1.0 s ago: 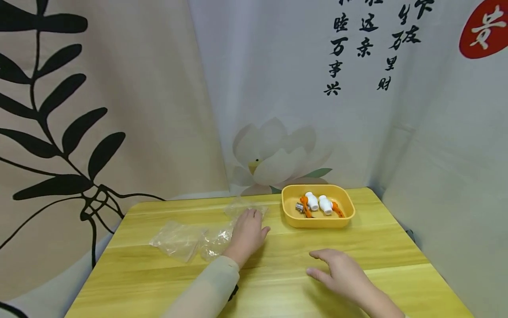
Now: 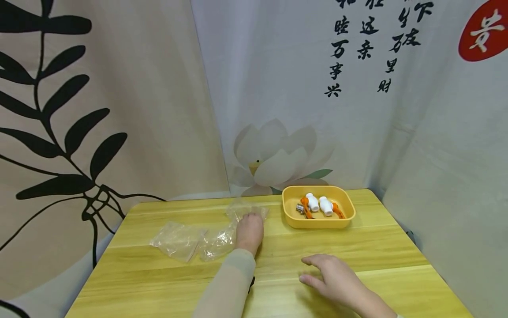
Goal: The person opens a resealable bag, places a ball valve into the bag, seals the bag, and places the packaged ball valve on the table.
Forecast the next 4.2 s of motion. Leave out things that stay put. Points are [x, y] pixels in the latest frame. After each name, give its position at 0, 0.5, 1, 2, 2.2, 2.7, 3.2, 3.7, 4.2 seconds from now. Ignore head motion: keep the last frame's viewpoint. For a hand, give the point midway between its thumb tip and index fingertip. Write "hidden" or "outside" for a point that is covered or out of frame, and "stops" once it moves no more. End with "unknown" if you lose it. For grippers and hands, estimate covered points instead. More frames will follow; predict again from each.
clear resealable bag: [247, 213] [245, 219] [244, 223] [245, 238] [248, 238] [246, 238] [266, 245] [252, 250] [255, 255]
clear resealable bag: [219, 242] [211, 248] [208, 249] [204, 261] stops
left hand: [253, 223] [253, 233] [258, 240] [248, 260] [247, 258] [240, 240] [256, 252] [266, 263] [259, 258]
right hand: [295, 268] [293, 268] [293, 270] [290, 273] [291, 274] [282, 271] [266, 258] [263, 257] [260, 263]

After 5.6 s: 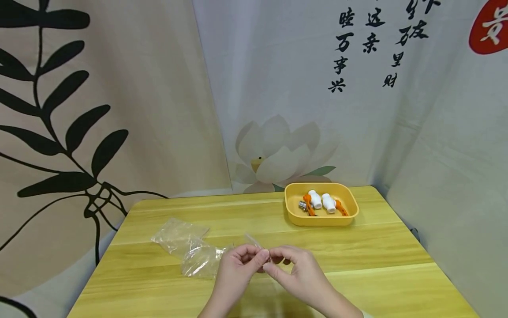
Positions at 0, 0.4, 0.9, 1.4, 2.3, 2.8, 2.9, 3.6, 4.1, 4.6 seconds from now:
clear resealable bag: [258, 249] [258, 251] [260, 247] [266, 240] [271, 241] [268, 247] [266, 249] [264, 253] [269, 261] [269, 262]
left hand: [264, 254] [264, 256] [262, 259] [245, 260] [262, 259] [252, 265] [251, 264] [252, 264] [255, 275] [251, 271]
right hand: [259, 261] [262, 258] [269, 255] [279, 246] [274, 251] [278, 251] [276, 251] [265, 279] [277, 268] [279, 271]

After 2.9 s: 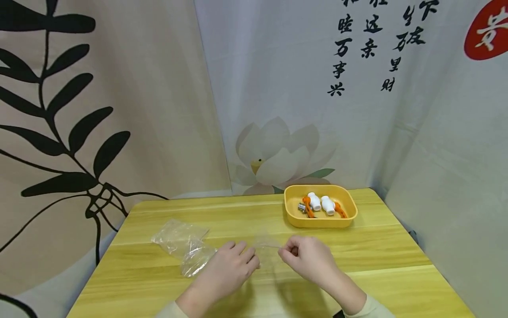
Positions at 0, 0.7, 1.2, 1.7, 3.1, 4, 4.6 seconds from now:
clear resealable bag: [266, 249] [264, 253] [269, 262] stops
left hand: [250, 265] [251, 264] [255, 275] [251, 271] [251, 266] [254, 269] [252, 264]
right hand: [275, 252] [265, 279] [276, 268] [278, 271] [277, 264] [277, 263] [275, 260]

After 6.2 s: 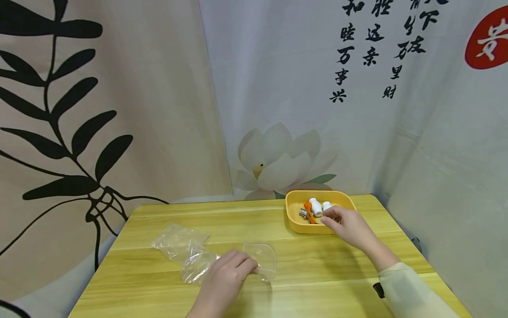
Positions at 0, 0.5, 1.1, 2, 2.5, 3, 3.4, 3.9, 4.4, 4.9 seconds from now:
left hand: [253, 269] [255, 272] [257, 273] [259, 273] [259, 273] [260, 275] [261, 275] [260, 276] [259, 277] [258, 280]
right hand: [316, 218] [318, 208] [319, 205] [321, 213] [318, 215] [316, 217] [311, 216] [308, 220] [311, 219] [312, 212]

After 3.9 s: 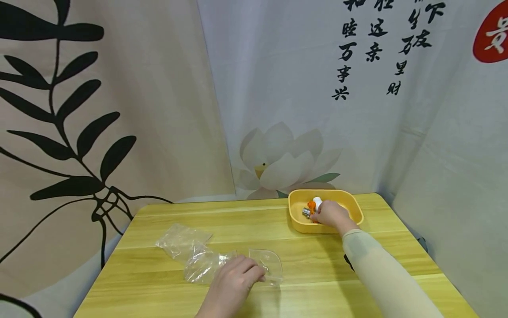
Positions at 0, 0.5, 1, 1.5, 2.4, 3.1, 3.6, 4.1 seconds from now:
white ball valve with orange handle: [316, 205] [315, 205] [317, 204] [318, 204] [322, 192] [310, 191] [298, 203] [290, 219]
right hand: [311, 220] [314, 218] [314, 211] [320, 205] [335, 202] [329, 206] [321, 213] [317, 226]

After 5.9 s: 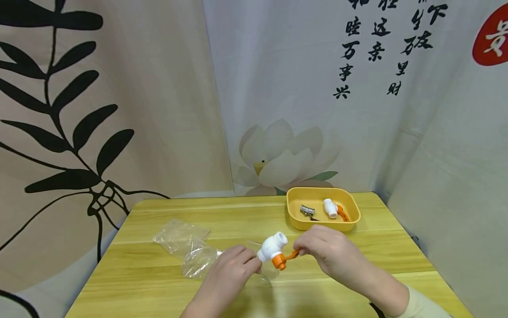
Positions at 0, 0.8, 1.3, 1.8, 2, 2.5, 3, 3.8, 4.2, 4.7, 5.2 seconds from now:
clear resealable bag: [264, 262] [272, 259] [276, 258] [277, 259] [278, 260] [280, 263] [281, 265] [279, 266] [280, 266] [280, 263] [282, 262]
white ball valve with orange handle: [274, 249] [277, 249] [276, 251] [275, 251] [275, 252] [279, 256] [281, 258] [279, 260] [280, 260] [280, 261] [282, 265]
left hand: [253, 270] [264, 263] [269, 264] [270, 261] [271, 262] [271, 266] stops
right hand: [290, 251] [285, 247] [281, 248] [281, 253] [281, 256] [285, 261] [282, 262] [279, 264] [280, 266] [278, 265] [282, 268]

